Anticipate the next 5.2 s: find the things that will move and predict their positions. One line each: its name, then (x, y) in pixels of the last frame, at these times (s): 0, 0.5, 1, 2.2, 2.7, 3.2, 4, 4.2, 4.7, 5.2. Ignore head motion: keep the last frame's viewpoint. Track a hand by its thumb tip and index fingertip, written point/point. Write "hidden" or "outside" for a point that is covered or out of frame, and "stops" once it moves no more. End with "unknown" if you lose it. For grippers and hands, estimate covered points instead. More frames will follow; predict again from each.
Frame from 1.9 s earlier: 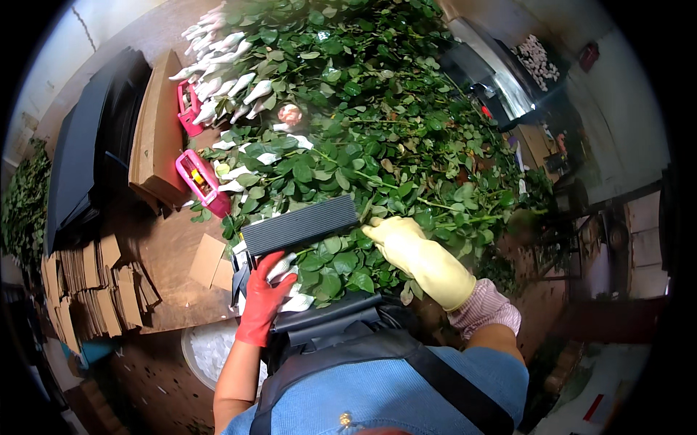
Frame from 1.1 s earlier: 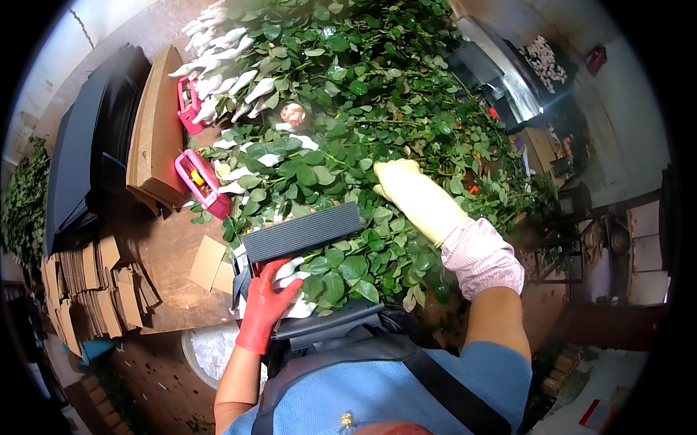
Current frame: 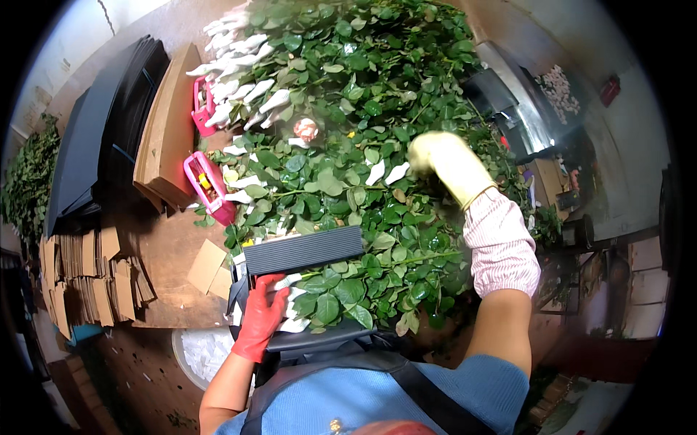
pink rose with leafy stem: hidden hidden (336, 140) (325, 281) (328, 271) (331, 265) (322, 278) (316, 285) stops
white net bud sleeves: hidden hidden hidden (303, 263) (254, 281) (273, 269) (221, 294) (271, 292) (250, 314) (273, 303)
left hand: (286, 290)/(281, 275) (298, 293)/(282, 274) (297, 287)/(287, 267) (298, 272)/(290, 267) (251, 282)/(256, 279) (287, 267)/(280, 265) (235, 280)/(236, 284) (281, 291)/(271, 289) (262, 311)/(252, 303) (282, 298)/(287, 302)
right hand: (419, 167)/(421, 160) (382, 177)/(382, 175) (438, 146)/(432, 128) (322, 265)/(333, 252) (322, 263)/(338, 254) (325, 264)/(335, 248) (316, 276)/(327, 259) (318, 285)/(327, 261) (314, 295)/(309, 273) (340, 293)/(344, 285)

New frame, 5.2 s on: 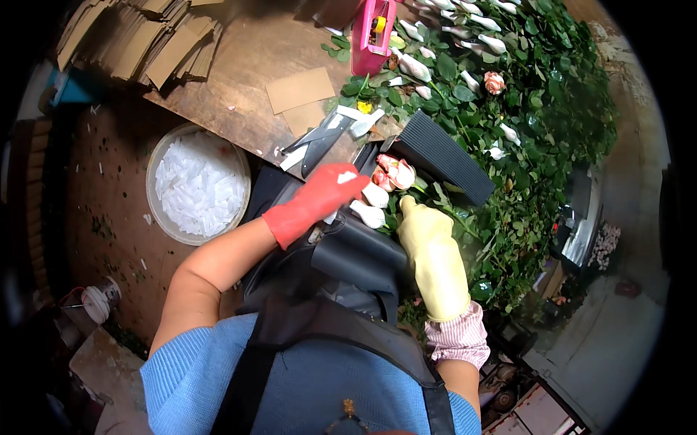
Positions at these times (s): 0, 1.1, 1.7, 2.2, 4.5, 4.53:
peach rose with leafy stem: hidden (410, 227) (478, 239) (467, 263) hidden hidden
white net bud sleeves: (346, 177) (206, 168) hidden hidden hidden hidden
left hand: (365, 180)/(358, 187) (210, 173)/(199, 168) (389, 216)/(406, 188) (456, 272)/(488, 246) (363, 203)/(383, 168) (363, 203)/(382, 167)
right hand: (402, 218)/(408, 213) (410, 222)/(415, 214) (471, 240)/(464, 212) (452, 250)/(454, 234) (491, 140)/(499, 121) (491, 135)/(499, 116)

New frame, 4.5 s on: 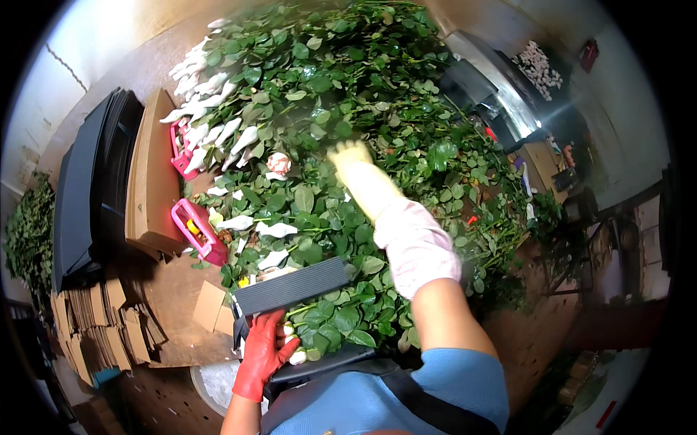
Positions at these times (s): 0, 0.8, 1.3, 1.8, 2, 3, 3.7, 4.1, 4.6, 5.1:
bunch of leafy sleeved roses: hidden hidden (323, 204) (309, 157) (312, 192) hidden hidden hidden hidden hidden
pink rose with leafy stem: hidden hidden hidden hidden hidden (321, 154) (339, 332) (370, 262) (330, 302) (330, 302)
white net bud sleeve: hidden hidden hidden hidden hidden (252, 190) (259, 357) hidden hidden hidden
left hand: (297, 342)/(284, 312) (298, 343)/(284, 312) (298, 342)/(283, 311) (298, 341)/(283, 309) (298, 341)/(284, 310) (303, 336)/(286, 307) (211, 364)/(235, 344) (255, 394)/(243, 396) (264, 339)/(265, 325) (317, 349)/(270, 298)
right hand: (343, 174)/(333, 152) (374, 233)/(362, 221) (348, 199)/(344, 189) (340, 154)/(329, 143) (352, 227)/(344, 216) (369, 149)/(343, 134) (419, 299)/(385, 296) (410, 262)/(400, 250) (342, 346)/(334, 332) (309, 354)/(321, 348)

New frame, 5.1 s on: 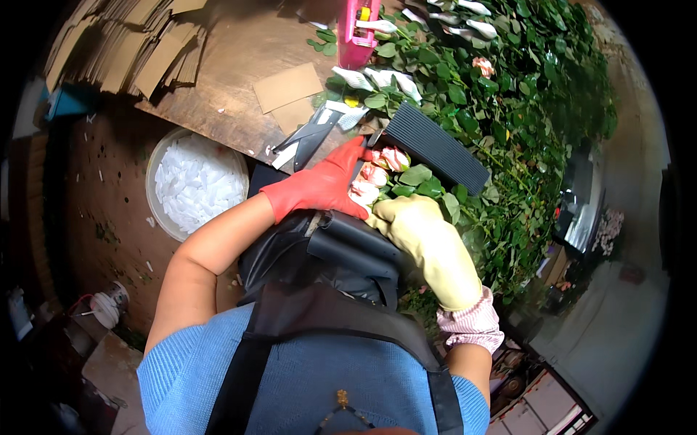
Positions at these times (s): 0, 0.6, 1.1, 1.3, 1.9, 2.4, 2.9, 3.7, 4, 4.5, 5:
black corrugated wrapping sheet: (430, 152) (430, 152) (430, 152) (430, 152) (430, 152) (430, 152) (430, 152) (401, 196) (398, 189) (394, 191) (417, 195)
small brown cardboard piece: (288, 87) (288, 87) (288, 87) (288, 87) (288, 87) (288, 87) (288, 87) (288, 87) (288, 87) (288, 87) (274, 92)
pink rose with leafy stem: (444, 194) (444, 194) (444, 194) (444, 194) (427, 181) (435, 191) hidden hidden hidden hidden hidden
left hand: (362, 219)/(365, 136) (365, 196)/(353, 138) (370, 188)/(365, 166) (370, 185)/(364, 167) (370, 182)/(360, 144) (373, 169)/(358, 130) (375, 166)/(350, 126) (377, 158)/(381, 135) (378, 187)/(388, 171) (381, 207)/(412, 179) (394, 199)/(411, 180)
right hand: (386, 222)/(395, 224) (392, 210)/(395, 207) (384, 199)/(391, 188) (397, 206)/(408, 180) (388, 179)/(388, 171) (409, 183)/(401, 161) (391, 174)/(392, 159) (415, 230)/(424, 214) (399, 203)/(413, 193) (366, 205)/(373, 202) (281, 82)/(292, 78)

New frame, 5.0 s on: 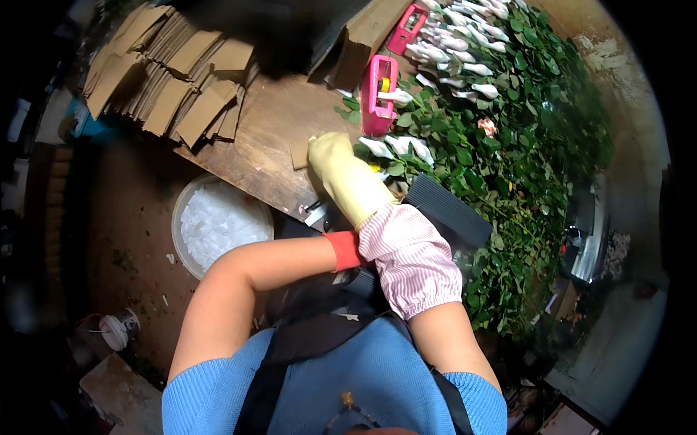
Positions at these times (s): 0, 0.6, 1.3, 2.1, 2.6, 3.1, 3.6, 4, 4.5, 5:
small brown cardboard piece: (304, 153) (407, 249) (409, 243) (420, 240) stops
leafy rose with white net sleeve: (463, 130) (463, 130) (463, 130) (474, 147) (511, 163) (452, 302) (438, 298) stops
left hand: (411, 253)/(425, 235) (400, 256)/(416, 241) (385, 253)/(393, 243) (385, 257)/(395, 245) (379, 254)/(393, 241) (373, 271)/(395, 247) (374, 274)/(385, 264) (366, 277)/(380, 265) stops
right hand: (311, 144)/(319, 140) (420, 247)/(416, 254) (405, 265)/(409, 257) (489, 173)/(487, 166) (544, 209)/(556, 179) (474, 323)/(469, 318) (518, 255)/(514, 237) (498, 209)/(502, 201) (495, 234)/(492, 225) (514, 193)/(515, 183)

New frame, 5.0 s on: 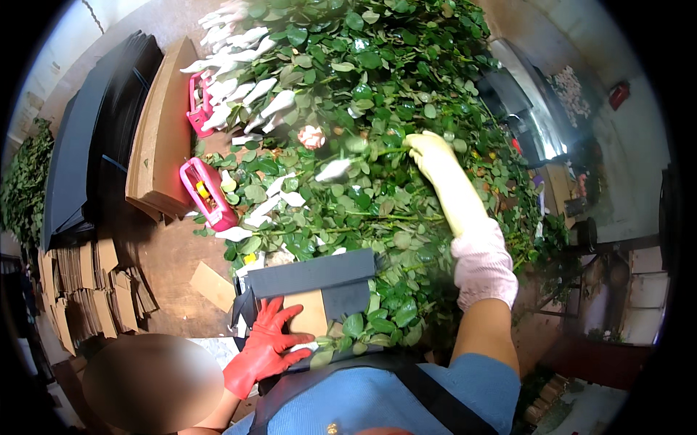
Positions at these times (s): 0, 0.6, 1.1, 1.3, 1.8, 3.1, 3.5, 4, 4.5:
leafy rose with white net sleeve: (405, 149) (388, 311) stops
sleeved rose with green tie: hidden hidden (350, 149) (361, 155) (430, 144) (429, 261) hidden hidden hidden
left hand: (309, 355)/(312, 342) (307, 353)/(310, 322) (311, 352)/(314, 323) (312, 349)/(313, 320) (310, 345)/(311, 315) (308, 336)/(308, 316) (306, 329)/(308, 316) (311, 341)/(313, 326) (309, 346)/(310, 320)
right hand: (410, 152)/(404, 141) (397, 304)/(392, 290) (356, 167)/(368, 166) (419, 138)/(411, 140) (573, 159)/(554, 144) (576, 293)/(583, 280) (386, 200)/(364, 179) (366, 136)/(366, 113) (368, 102)/(371, 102)

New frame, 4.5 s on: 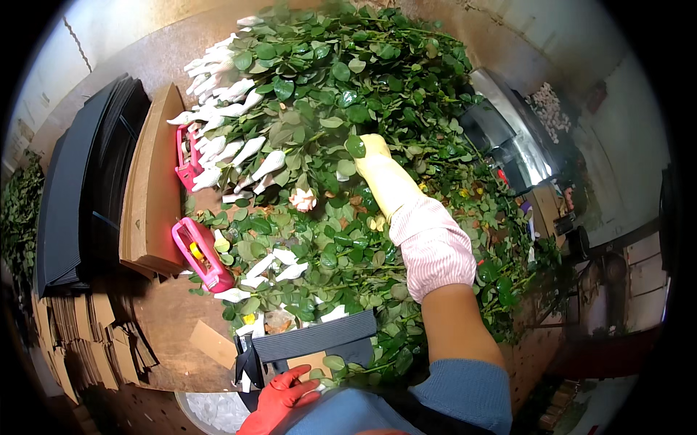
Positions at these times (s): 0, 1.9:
leafy rose with white net sleeve: (348, 147) (318, 198)
left hand: (316, 397)/(315, 373) (320, 383)/(316, 373)
right hand: (355, 151)/(358, 151) (369, 221)/(343, 206)

